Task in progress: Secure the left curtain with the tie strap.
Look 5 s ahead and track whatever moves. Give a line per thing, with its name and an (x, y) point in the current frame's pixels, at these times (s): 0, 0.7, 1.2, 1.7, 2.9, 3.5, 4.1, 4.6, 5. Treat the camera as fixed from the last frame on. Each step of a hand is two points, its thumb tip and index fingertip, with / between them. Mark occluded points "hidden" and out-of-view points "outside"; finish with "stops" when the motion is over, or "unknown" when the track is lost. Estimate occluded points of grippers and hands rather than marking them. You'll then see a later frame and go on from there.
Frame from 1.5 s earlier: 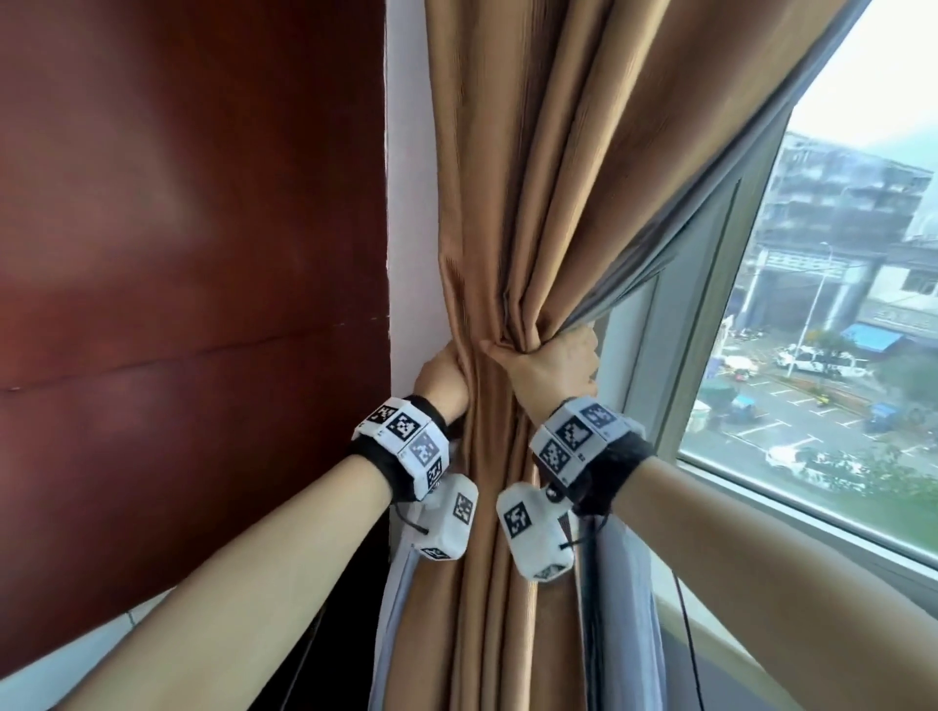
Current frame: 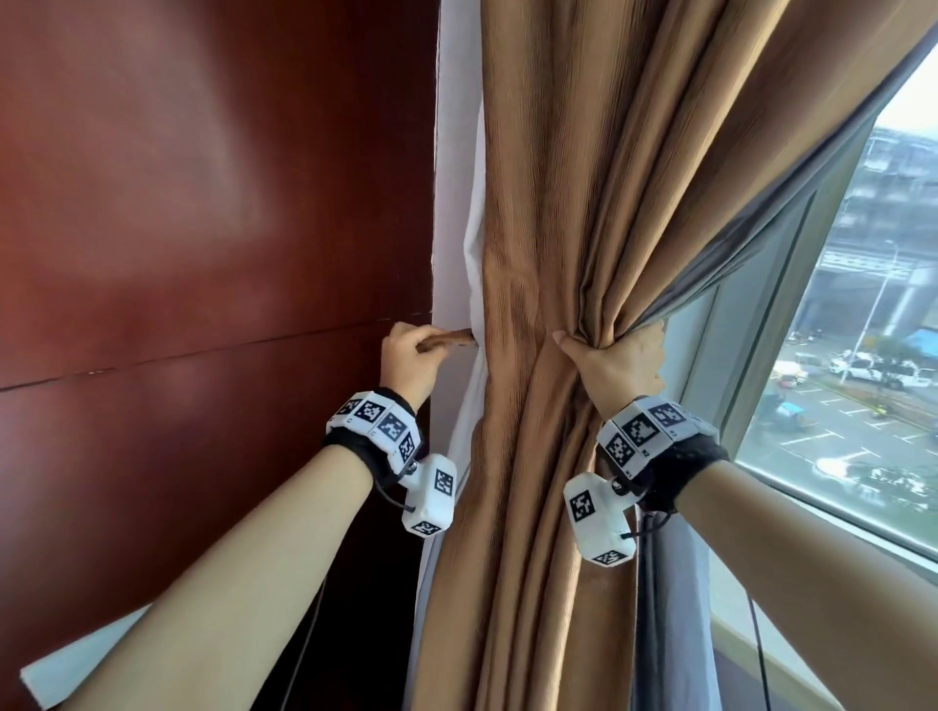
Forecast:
brown curtain with grey lining: (564, 334) (581, 333) (534, 344) (435, 340) (552, 385) (579, 369) (531, 334) (506, 325) (528, 326)
brown fabric tie strap: (451, 340) (362, 338) (445, 367) (370, 373) (518, 356) (555, 357) (510, 355) (487, 348) (511, 345)
left hand: (452, 342)/(449, 335) (339, 329)/(340, 326) (446, 364)/(456, 349) (386, 384)/(385, 361) (553, 372)/(524, 372) (589, 375)/(559, 379) (509, 397)/(506, 382) (506, 375)/(498, 359) (523, 366)/(502, 366)
right hand: (559, 327)/(647, 314) (611, 318)/(663, 304) (500, 346)/(616, 328) (380, 340)/(516, 314) (583, 429)/(603, 400) (653, 380)/(675, 397) (517, 368)/(518, 373) (512, 365)/(498, 364) (531, 350)/(512, 349)

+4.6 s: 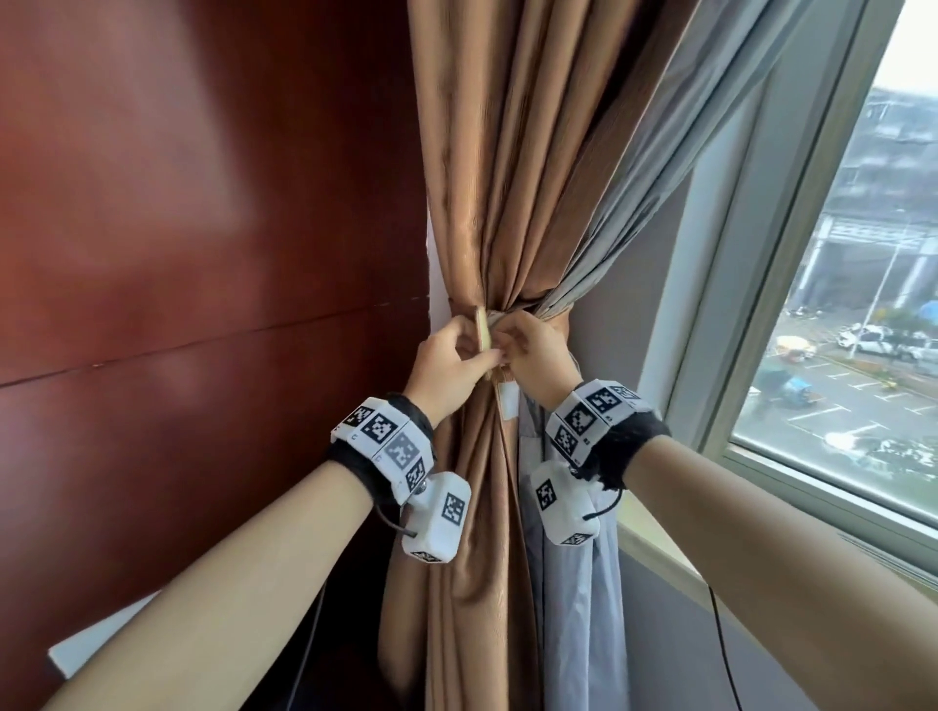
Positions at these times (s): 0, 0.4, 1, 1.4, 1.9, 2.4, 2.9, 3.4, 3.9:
brown curtain with grey lining: (501, 305) (524, 306) (533, 302) (534, 303) (542, 308) (551, 314) (555, 311) (557, 311) (560, 316)
brown fabric tie strap: (484, 328) (508, 325) (517, 318) (518, 316) (524, 322) (542, 322) (539, 323) (540, 321) (545, 328)
left hand: (503, 354)/(495, 339) (520, 345)/(500, 347) (523, 351)/(519, 337) (519, 351)/(526, 339) (556, 342)/(477, 276) (565, 336)/(482, 278) (565, 350)/(492, 281) (566, 337)/(494, 279) (570, 357)/(497, 284)
right hand: (509, 345)/(495, 344) (528, 330)/(509, 329) (532, 324)/(518, 326) (526, 322)/(532, 329) (544, 321)/(551, 331) (563, 338)/(621, 296) (559, 308)/(610, 288) (554, 306)/(594, 287) (567, 305)/(605, 290)

